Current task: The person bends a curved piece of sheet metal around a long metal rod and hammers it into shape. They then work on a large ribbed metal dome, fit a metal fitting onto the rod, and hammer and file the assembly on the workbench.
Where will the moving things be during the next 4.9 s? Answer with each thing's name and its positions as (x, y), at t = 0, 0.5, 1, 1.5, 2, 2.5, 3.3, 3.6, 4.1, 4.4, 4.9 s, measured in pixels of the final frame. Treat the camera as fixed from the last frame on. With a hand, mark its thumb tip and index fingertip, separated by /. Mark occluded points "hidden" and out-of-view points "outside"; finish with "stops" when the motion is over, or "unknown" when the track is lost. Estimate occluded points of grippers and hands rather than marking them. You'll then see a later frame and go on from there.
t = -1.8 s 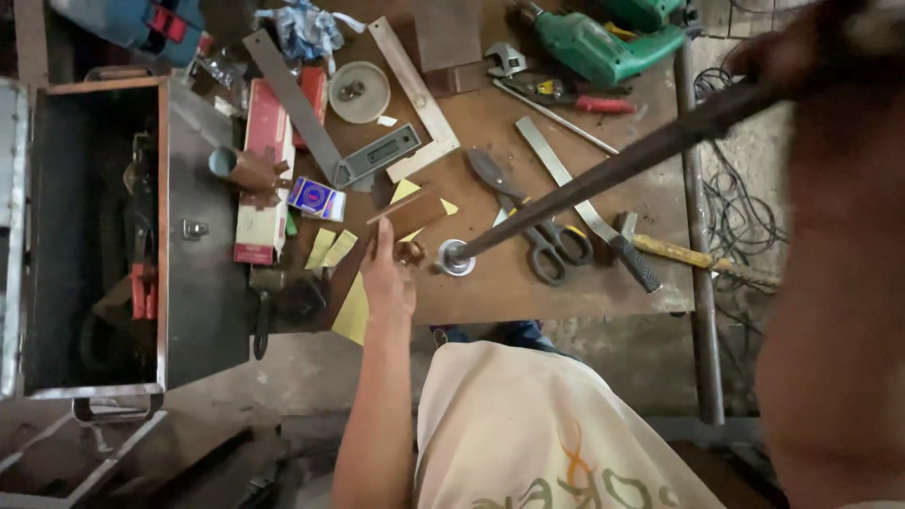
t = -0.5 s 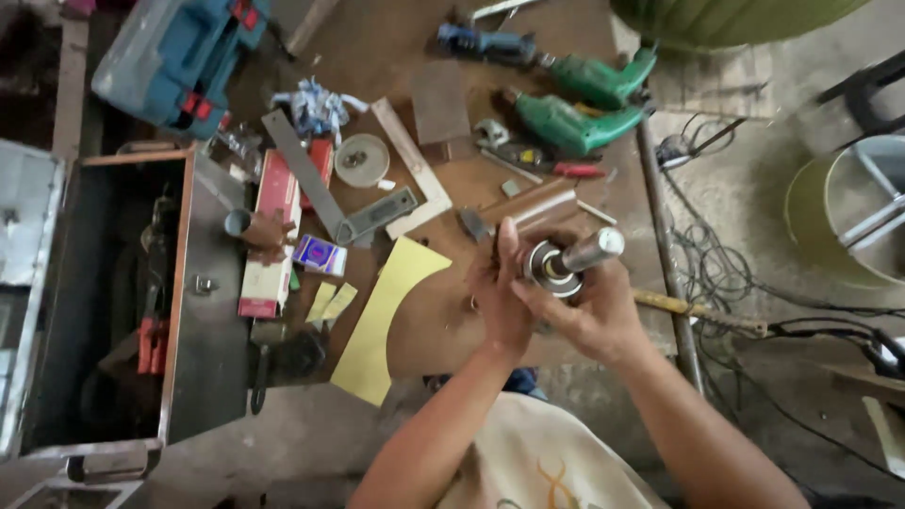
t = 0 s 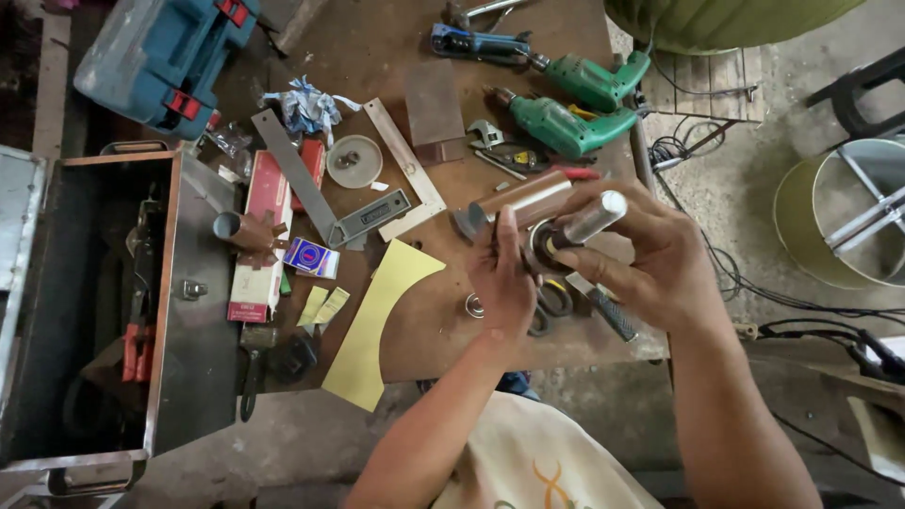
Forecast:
long metal rod with bearings: (554, 243) (554, 239) (471, 218) (458, 224) (470, 225) (486, 224) (489, 222) (490, 224) (482, 216) (484, 217) (489, 227)
short brown metal tube: (516, 202) (516, 204) (483, 173) (459, 150) (440, 167) (448, 169) (444, 176) (440, 183) (432, 178) (432, 183) (441, 189)
flat file with black handle: (591, 293) (591, 293) (560, 252) (606, 246) (561, 272) (572, 270) (577, 282) (587, 291) (566, 277) (565, 283) (568, 264)
left hand: (501, 216)/(523, 226) (504, 213)/(526, 224) (450, 203)/(461, 199) (404, 187)/(441, 193) (440, 210)/(455, 193) (456, 226)/(462, 200) (485, 238)/(475, 212) (476, 236)/(445, 205) (475, 232)/(446, 203) (479, 236)/(444, 202) (485, 241)/(447, 203)
right hand: (565, 260)/(572, 224) (561, 254)/(569, 217) (586, 275)/(597, 267) (611, 313)/(612, 333) (588, 348)/(591, 264) (612, 353)/(614, 285) (609, 377)/(618, 302) (619, 388)/(632, 308) (596, 373)/(603, 296) (595, 372)/(603, 293) (591, 366)/(586, 273)

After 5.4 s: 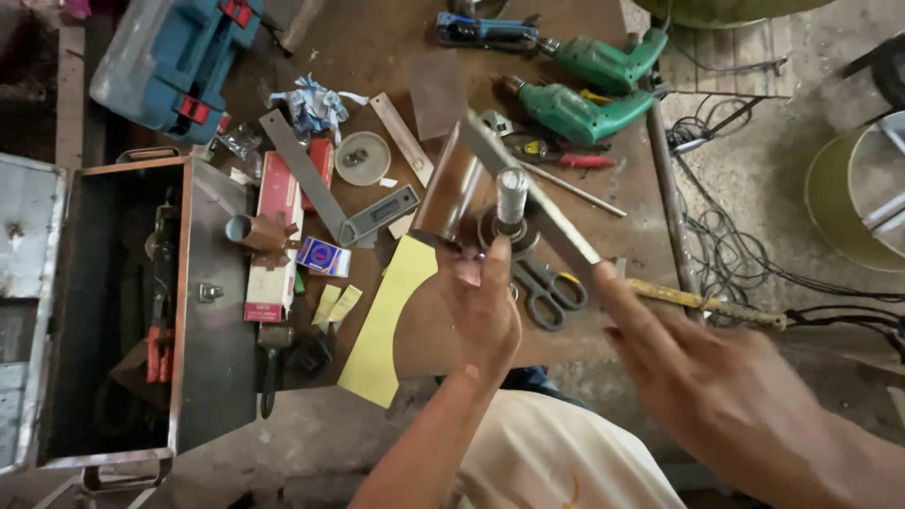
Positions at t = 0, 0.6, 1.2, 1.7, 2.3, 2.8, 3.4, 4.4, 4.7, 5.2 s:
long metal rod with bearings: (509, 229) (497, 242) (539, 241) (741, 239) (716, 264) (665, 286) (670, 356) (652, 366) (647, 367) (656, 358)
short brown metal tube: (454, 187) (450, 193) (502, 185) (457, 246) (483, 243) (478, 253) (476, 246) (484, 243) (480, 244) (479, 248)
flat file with black handle: (568, 238) (545, 244) (559, 230) stops
left hand: (502, 245)/(458, 209) (492, 248)/(466, 215) (514, 233)/(500, 205) (415, 237)/(437, 233) (444, 224)/(467, 227) (435, 225)/(462, 228) (433, 208)/(461, 211) (444, 205)/(477, 213) (440, 205)/(471, 213) (437, 214)/(468, 216)
right hand: (621, 364)/(607, 272) (548, 265)/(550, 233) (489, 277)/(488, 272) (734, 200)/(725, 246) (764, 235)/(743, 288) (732, 269)/(708, 317) (652, 342)/(650, 374) (628, 348)/(627, 371) (625, 348)/(626, 371) (627, 333)/(624, 361)

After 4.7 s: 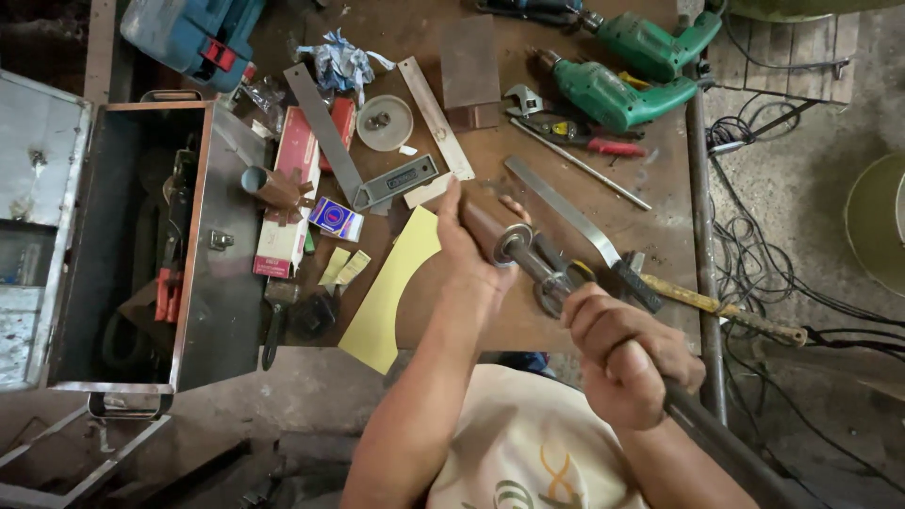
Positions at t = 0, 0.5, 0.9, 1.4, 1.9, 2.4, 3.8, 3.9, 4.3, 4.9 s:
long metal rod with bearings: (643, 373) (654, 365) (654, 369) (656, 371) (687, 302) (690, 246) (649, 298) (648, 297) (647, 284) (651, 267)
short brown metal tube: (489, 222) (488, 226) (489, 228) (482, 220) (388, 241) (434, 262) (412, 204) (410, 201) (410, 206) (351, 189)
left hand: (453, 175)/(485, 189) (449, 185)/(481, 191) (442, 194)/(486, 197) (437, 187)/(477, 189) (342, 221)/(371, 216) (388, 238)/(405, 236) (385, 180)/(427, 181) (384, 177)/(427, 178) (394, 182)/(424, 184) (315, 168)/(356, 164)
right hand: (624, 352)/(621, 374) (628, 336)/(620, 363) (614, 323)/(613, 353) (615, 324)/(615, 355) (711, 277)/(690, 322) (654, 217)/(655, 259) (638, 253)/(610, 283) (638, 251)/(608, 278) (641, 239)/(612, 269) (666, 221)/(633, 255)

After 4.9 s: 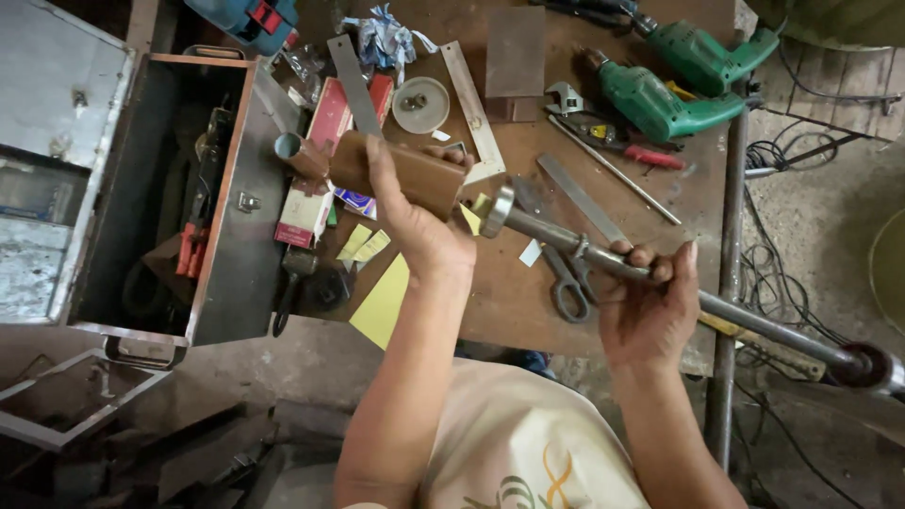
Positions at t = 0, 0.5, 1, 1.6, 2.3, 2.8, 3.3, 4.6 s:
long metal rod with bearings: (679, 293) (660, 282) (617, 248) (549, 217) (588, 208) (558, 195) (488, 154) (496, 258)
short brown metal tube: (399, 173) (435, 221) (462, 266) (474, 274) (488, 283) stops
left hand: (368, 147)/(404, 148) (492, 235)/(459, 200) (494, 271)/(465, 274) (555, 206)/(587, 157) (585, 184)/(595, 177) (538, 169)/(580, 165) (426, 94)/(451, 79) (431, 215)/(439, 222)
right hand: (700, 249)/(663, 277) (688, 246)/(666, 272) (667, 220)/(656, 246) (546, 186)/(531, 178) (580, 230)/(551, 252) (586, 238)/(579, 219) (501, 226)/(520, 226) (601, 321)/(602, 300)

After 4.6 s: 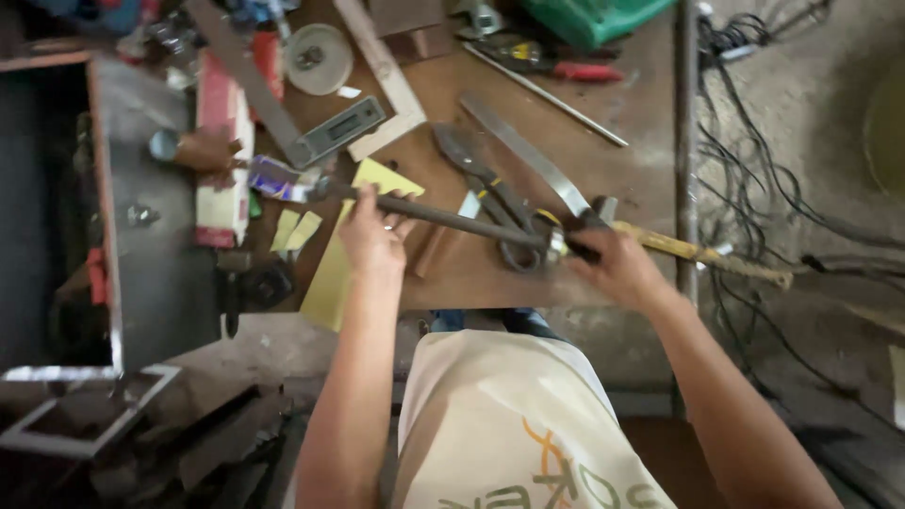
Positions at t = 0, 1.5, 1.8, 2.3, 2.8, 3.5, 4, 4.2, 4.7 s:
long metal rod with bearings: (445, 219) (448, 136) (456, 127) (448, 120) stops
flat file with black handle: (544, 170) (543, 130) (548, 118) (531, 106) (567, 131) stops
grey steel try square: (287, 134) (287, 134) (287, 134) (287, 134) (287, 134) (287, 134) (312, 128) (291, 121) (291, 121)
red box lid with worn label: (266, 54) (266, 54) (266, 54) (266, 54) (266, 54) (266, 54) (266, 54) (266, 54) (252, 11)
left hand: (367, 185)/(380, 190) (429, 105)/(430, 111) (435, 97)/(437, 104) (381, 190)/(376, 188) (136, 240)/(93, 224) (104, 202)/(72, 182) (195, 86)/(202, 88) (273, 66)/(268, 67) (313, 70)/(284, 51)
right hand: (572, 265)/(572, 241) (574, 179)/(590, 161) (585, 158)/(605, 141) (570, 140)/(594, 111) (365, 149)/(373, 135) (241, 106)/(257, 107) (322, 104)/(337, 104) (332, 105)/(346, 101) (385, 221)/(390, 223)

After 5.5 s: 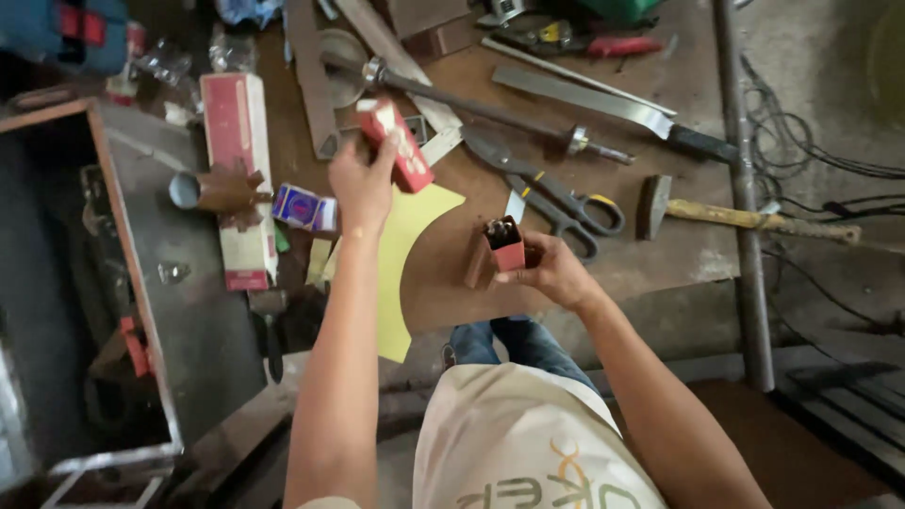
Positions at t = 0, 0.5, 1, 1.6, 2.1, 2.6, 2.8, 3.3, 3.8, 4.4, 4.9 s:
plain red drill bit box: (506, 249) (538, 229) (670, 244) (725, 253) (736, 272) (721, 262) (718, 264) (687, 277) (664, 265) (672, 237) (695, 211)
red box lid with worn label: (396, 144) (364, 190) stops
bunch of drill bits: (499, 228) (485, 221) (579, 233) (624, 238) (618, 254) (628, 251) (632, 245) (620, 262) (615, 256) (562, 288) (556, 282)
left hand: (394, 136)/(387, 135) (488, 191)/(523, 188) (552, 208)/(588, 192) (589, 212)/(633, 208) (574, 223)/(603, 228) (579, 221)/(624, 221) (596, 219)/(631, 220) (558, 205)/(580, 243) (537, 207)/(562, 233) (517, 226)/(530, 249) (501, 233)/(519, 254)
right hand: (502, 280)/(498, 244) (577, 245)/(577, 204) (690, 256)/(704, 219) (731, 275)/(742, 238) (763, 263)/(745, 254) (752, 239)/(713, 260) (749, 240)/(716, 268) (697, 305)/(682, 268) (668, 295)/(653, 265) (673, 269)/(672, 230) (707, 227)/(705, 187)

